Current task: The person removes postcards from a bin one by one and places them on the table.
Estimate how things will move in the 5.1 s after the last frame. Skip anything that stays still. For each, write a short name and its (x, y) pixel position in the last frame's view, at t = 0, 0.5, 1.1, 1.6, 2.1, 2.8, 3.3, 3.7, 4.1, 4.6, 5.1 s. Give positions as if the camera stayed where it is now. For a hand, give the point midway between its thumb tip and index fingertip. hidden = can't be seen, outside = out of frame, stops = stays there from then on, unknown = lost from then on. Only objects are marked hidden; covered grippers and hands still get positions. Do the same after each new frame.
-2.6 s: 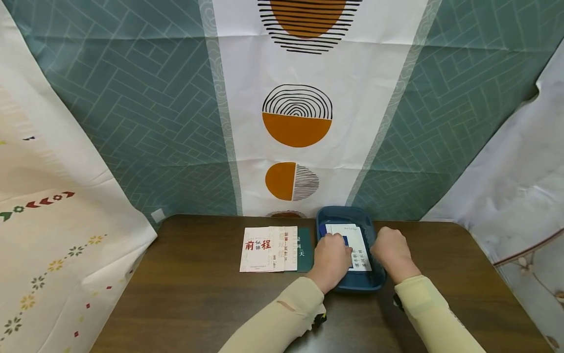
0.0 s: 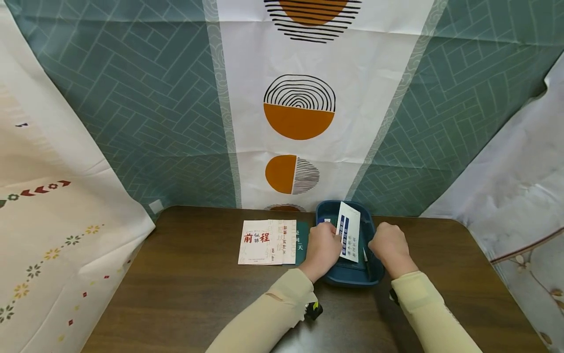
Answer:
white postcard with blue text stripes: (347, 232) (314, 217) (263, 210) (250, 221) (253, 233) (255, 241) (258, 240) (254, 242) stops
left hand: (338, 235) (302, 221) (247, 218) (231, 228) (232, 239) (234, 246) (234, 248) (229, 235) (255, 214) (307, 215) (340, 232)

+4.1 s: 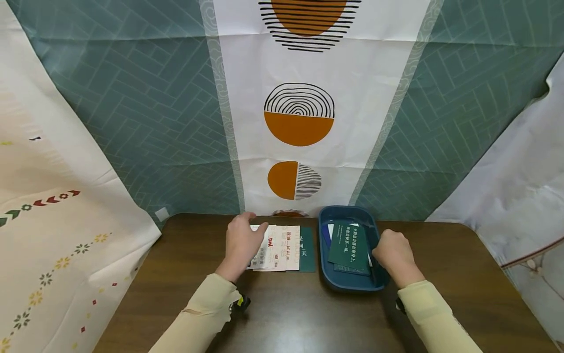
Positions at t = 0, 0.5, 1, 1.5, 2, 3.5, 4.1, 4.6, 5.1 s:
plain green postcard with white text: (348, 245) (348, 245) (348, 245) (348, 245) (352, 242) (333, 219) (298, 202) (277, 205) (251, 222)
left hand: (258, 220) (309, 220) (343, 237) (345, 243) (347, 249) (320, 225) (283, 213) (260, 217) (234, 234)

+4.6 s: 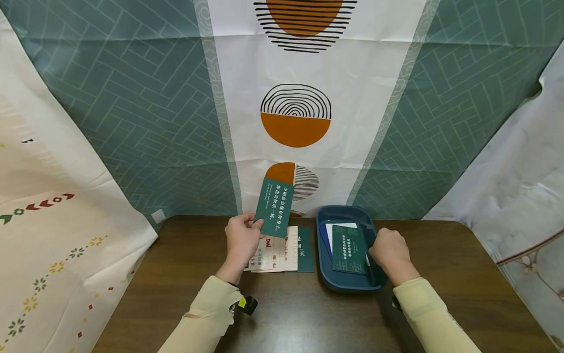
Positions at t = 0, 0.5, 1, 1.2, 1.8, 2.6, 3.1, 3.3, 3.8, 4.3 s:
plain green postcard with white text: (274, 208) (248, 224) (239, 239) (237, 243) (241, 247) stops
left hand: (257, 218) (232, 236) (221, 249) (221, 252) (225, 256) (223, 260) (232, 228) (258, 221) (321, 227) (344, 243)

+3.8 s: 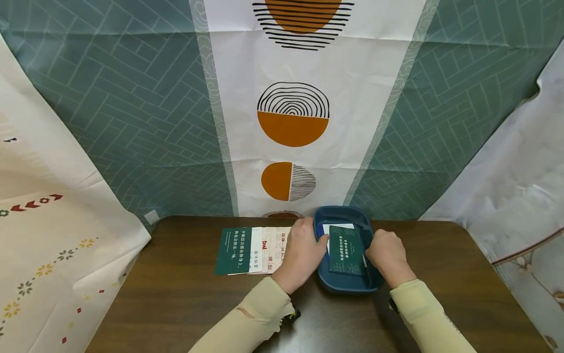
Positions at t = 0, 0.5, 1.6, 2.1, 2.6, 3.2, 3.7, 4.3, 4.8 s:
green postcard with ornamental corners: (345, 250) (345, 250) (347, 244) (349, 244) (351, 248) (326, 225) (294, 215) (244, 222) (224, 242)
left hand: (318, 228) (342, 244) (342, 254) (339, 252) (341, 251) (312, 226) (279, 218) (230, 225) (209, 244)

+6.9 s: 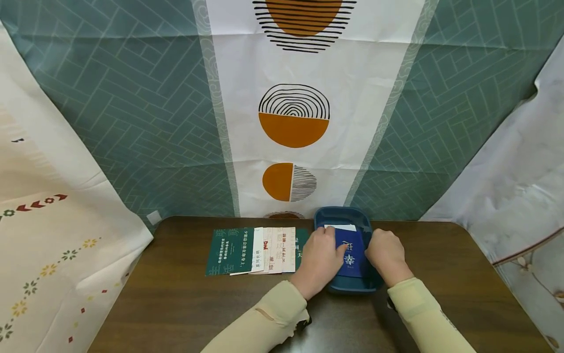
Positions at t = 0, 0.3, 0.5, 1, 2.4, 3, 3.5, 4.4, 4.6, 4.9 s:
blue postcard with two large characters: (350, 253) (350, 253) (350, 253) (351, 247) (352, 250) (347, 245) (318, 219) (253, 209) (238, 213) (223, 229)
left hand: (337, 238) (348, 249) (350, 250) (348, 249) (338, 250) (336, 244) (306, 222) (238, 216) (224, 220) (209, 236)

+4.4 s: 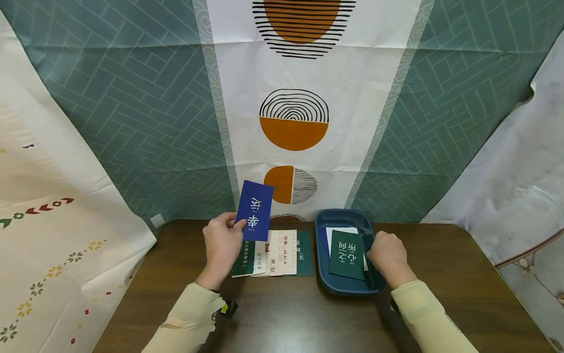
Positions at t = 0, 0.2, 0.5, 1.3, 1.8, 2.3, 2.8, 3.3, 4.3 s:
blue postcard with two large characters: (254, 211) (240, 215) (225, 230) (224, 252) stops
left hand: (239, 218) (226, 222) (211, 238) (209, 258) (208, 261) (210, 248) (259, 224) (320, 229) (344, 251)

